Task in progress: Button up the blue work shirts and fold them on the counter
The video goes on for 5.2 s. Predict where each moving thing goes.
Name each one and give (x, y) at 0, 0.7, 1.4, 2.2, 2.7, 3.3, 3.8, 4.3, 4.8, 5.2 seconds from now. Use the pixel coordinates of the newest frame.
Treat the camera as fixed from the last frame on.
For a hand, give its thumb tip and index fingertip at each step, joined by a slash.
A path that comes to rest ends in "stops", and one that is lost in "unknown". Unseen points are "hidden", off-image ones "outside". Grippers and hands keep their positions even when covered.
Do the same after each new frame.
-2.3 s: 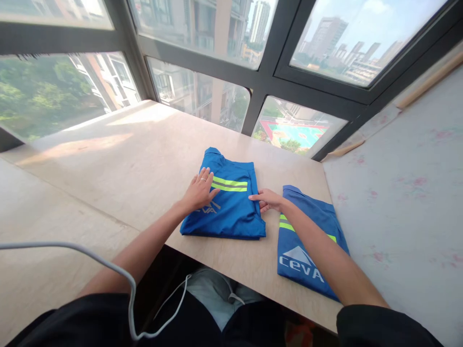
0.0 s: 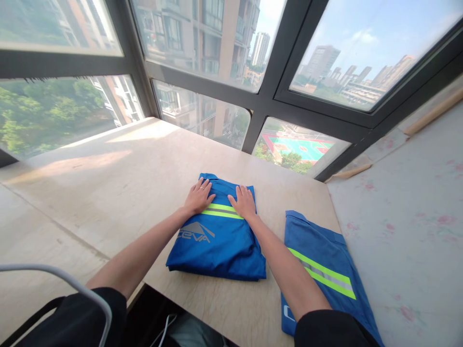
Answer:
left hand: (214, 195)/(212, 183) (202, 238)/(201, 218) (204, 261)/(211, 237) (206, 261)/(211, 237) (181, 240)/(178, 230) (194, 246)/(187, 243) (198, 247)/(192, 246) (198, 246)/(197, 241) (200, 243)/(203, 238) (190, 247)/(192, 241)
right hand: (230, 196)/(237, 187) (230, 196)/(237, 187) (233, 196)/(237, 188) (224, 257)/(226, 234) (237, 259)/(247, 237) (210, 271)/(210, 273) (233, 273)/(236, 254) (252, 266)/(254, 253) unknown

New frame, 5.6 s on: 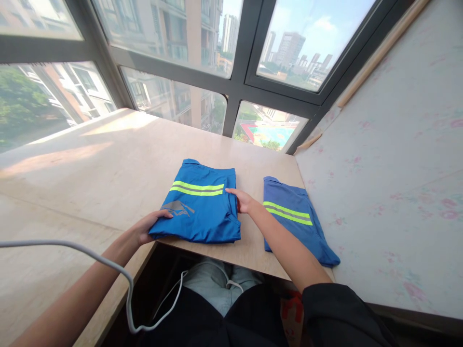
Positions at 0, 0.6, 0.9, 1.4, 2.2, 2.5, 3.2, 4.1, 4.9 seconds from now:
bright blue work shirt with reflective stripe: (199, 203) (195, 204) (225, 202) (300, 212) (294, 219) stops
left hand: (175, 217)/(179, 214) (176, 215)/(174, 211) (207, 214)/(204, 207) (282, 221)/(281, 214) (278, 213)/(271, 195) (282, 197)/(283, 185) (281, 195)/(278, 182) (299, 253)/(295, 231) (294, 261)/(296, 236)
right hand: (224, 192)/(222, 195) (216, 189)/(215, 186) (248, 182)/(247, 179) (321, 197)/(318, 193) (302, 212)/(305, 199) (299, 224)/(306, 217) (307, 225)/(311, 215) (272, 183)/(275, 177) (288, 187)/(293, 185)

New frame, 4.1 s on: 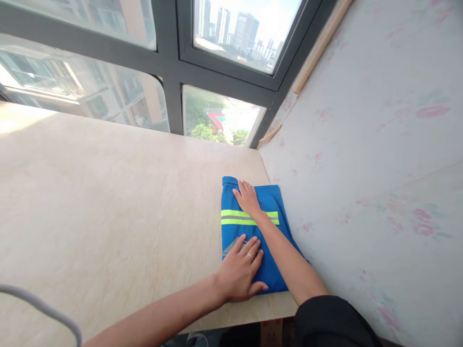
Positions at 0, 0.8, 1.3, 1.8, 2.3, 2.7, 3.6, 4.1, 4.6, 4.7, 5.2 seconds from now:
left hand: (269, 289)/(264, 253) (265, 295)/(266, 257) (267, 296)/(264, 260) (217, 281)/(227, 264) (140, 258)/(148, 250) (143, 259)/(149, 250) stops
right hand: (235, 190)/(238, 181) (254, 191)/(259, 186) (255, 191)/(259, 187) (224, 212)/(221, 206) (163, 270)/(167, 284) (162, 275)/(164, 288) (161, 279)/(163, 291) (162, 278)/(165, 293) stops

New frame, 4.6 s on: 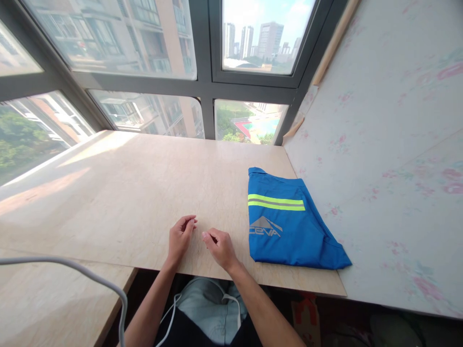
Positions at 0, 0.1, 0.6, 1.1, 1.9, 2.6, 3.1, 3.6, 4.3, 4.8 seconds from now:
bright blue work shirt with reflective stripe: (286, 220) (286, 220) (286, 220) (286, 220) (286, 220) (286, 220) (286, 220) (280, 215) (222, 208) (221, 209)
right hand: (205, 234)/(209, 246) (205, 234)/(210, 246) (205, 235)/(208, 247) (206, 236)/(208, 248) (207, 237)/(208, 248) (206, 236)/(207, 247) (281, 228)/(273, 234) (296, 221)/(308, 214) (238, 216)/(247, 202) (247, 224)/(249, 212)

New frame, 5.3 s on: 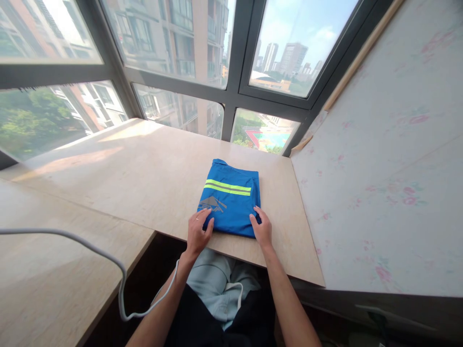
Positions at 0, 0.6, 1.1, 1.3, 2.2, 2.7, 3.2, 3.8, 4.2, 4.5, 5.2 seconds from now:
bright blue work shirt with reflective stripe: (231, 199) (230, 199) (230, 199) (230, 199) (229, 198) (206, 195) (204, 199) (230, 194) (240, 191) stops
left hand: (212, 219)/(212, 211) (194, 212)/(193, 214) (182, 240)/(178, 246) (179, 258)/(179, 221) (243, 225)/(244, 203) (149, 197)/(145, 196) (190, 197)/(178, 185) (238, 201)/(229, 190) (248, 196)/(239, 188) (245, 198)/(240, 189) (238, 198)/(240, 193)
right hand: (253, 214)/(253, 208) (254, 214)/(254, 209) (255, 215)/(255, 209) (255, 214)/(255, 209) (249, 196)/(252, 188) (235, 208)/(237, 197) (245, 205)/(259, 196) (277, 196)/(279, 194) (274, 183)/(278, 179) (275, 186)/(279, 186) (284, 182)/(285, 182)

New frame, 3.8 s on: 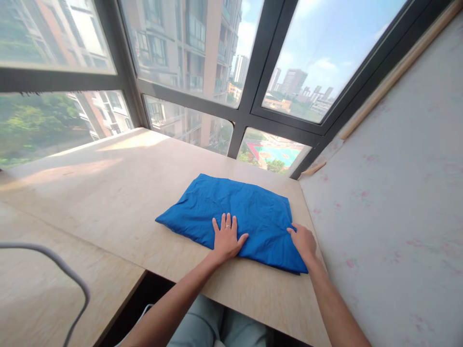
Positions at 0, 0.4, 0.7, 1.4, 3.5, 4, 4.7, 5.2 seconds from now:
bright blue work shirt with reflective stripe: (235, 219) (246, 216) (246, 214) (247, 214) (228, 266) (229, 254) (236, 231) (231, 220)
left hand: (247, 233)/(236, 216) (257, 227)/(247, 215) (254, 228)/(248, 215) (246, 228)/(247, 221) unknown
right hand: (289, 227)/(291, 224) (285, 211)/(289, 206) (285, 213)/(290, 213) (295, 210)/(296, 210) (252, 202)/(260, 188) (247, 192)/(248, 194) (265, 146)/(270, 139) (215, 259)/(214, 235)

